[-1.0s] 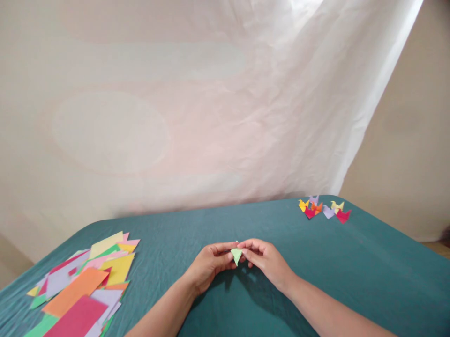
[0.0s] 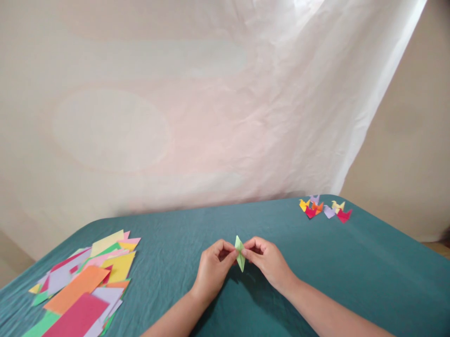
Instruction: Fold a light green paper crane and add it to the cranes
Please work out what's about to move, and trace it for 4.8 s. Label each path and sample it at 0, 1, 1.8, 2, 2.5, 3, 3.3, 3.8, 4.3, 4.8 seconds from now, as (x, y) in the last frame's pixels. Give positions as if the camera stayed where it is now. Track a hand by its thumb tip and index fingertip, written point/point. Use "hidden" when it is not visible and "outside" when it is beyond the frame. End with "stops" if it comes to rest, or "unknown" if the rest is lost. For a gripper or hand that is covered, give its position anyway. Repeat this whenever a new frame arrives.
light green origami paper: (240, 254) (242, 255) (237, 248) (233, 244) (238, 250) (240, 249) stops
left hand: (238, 251)/(237, 256) (244, 256)/(244, 259) (240, 252)/(239, 258) (236, 249)/(236, 254) (238, 253)/(235, 256) (241, 254)/(239, 261) (232, 243)/(233, 246) (239, 251)/(237, 250) (241, 252)/(239, 252) (240, 253)/(240, 253)
right hand: (242, 251)/(244, 254) (242, 250)/(245, 255) (241, 254)/(244, 261) (243, 252)/(242, 250) (240, 259)/(245, 263) (242, 251)/(245, 258) (243, 249)/(244, 257) (242, 249)/(239, 253) stops

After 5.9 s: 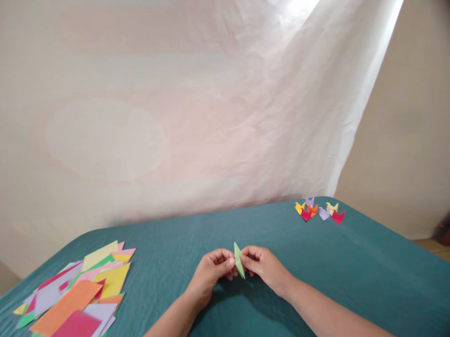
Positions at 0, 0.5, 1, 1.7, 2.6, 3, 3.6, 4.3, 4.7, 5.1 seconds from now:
right hand: (240, 258)/(238, 265) (241, 259)/(238, 268) (239, 261)/(238, 271) (238, 261)/(238, 271) (241, 257)/(241, 265) (237, 264)/(239, 264) (236, 267)/(241, 263) (237, 262)/(239, 262) (240, 259)/(240, 262) (240, 258)/(242, 266)

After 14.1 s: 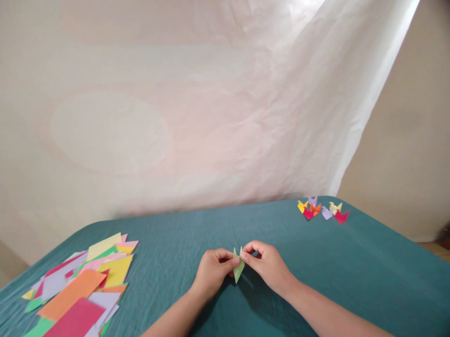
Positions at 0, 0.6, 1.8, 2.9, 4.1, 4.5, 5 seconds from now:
light green origami paper: (238, 265) (237, 264) (237, 261) (237, 258) (239, 255) (237, 252) (236, 252)
left hand: (240, 260)/(239, 268) (239, 258)/(239, 266) (236, 257)/(237, 264) (238, 256)/(234, 263) (237, 253)/(240, 250) (235, 250)/(237, 249) (235, 249)/(236, 252)
right hand: (243, 254)/(243, 259) (242, 253)/(243, 259) (243, 259)/(245, 267) (242, 256)/(245, 262) (244, 251)/(240, 252) stops

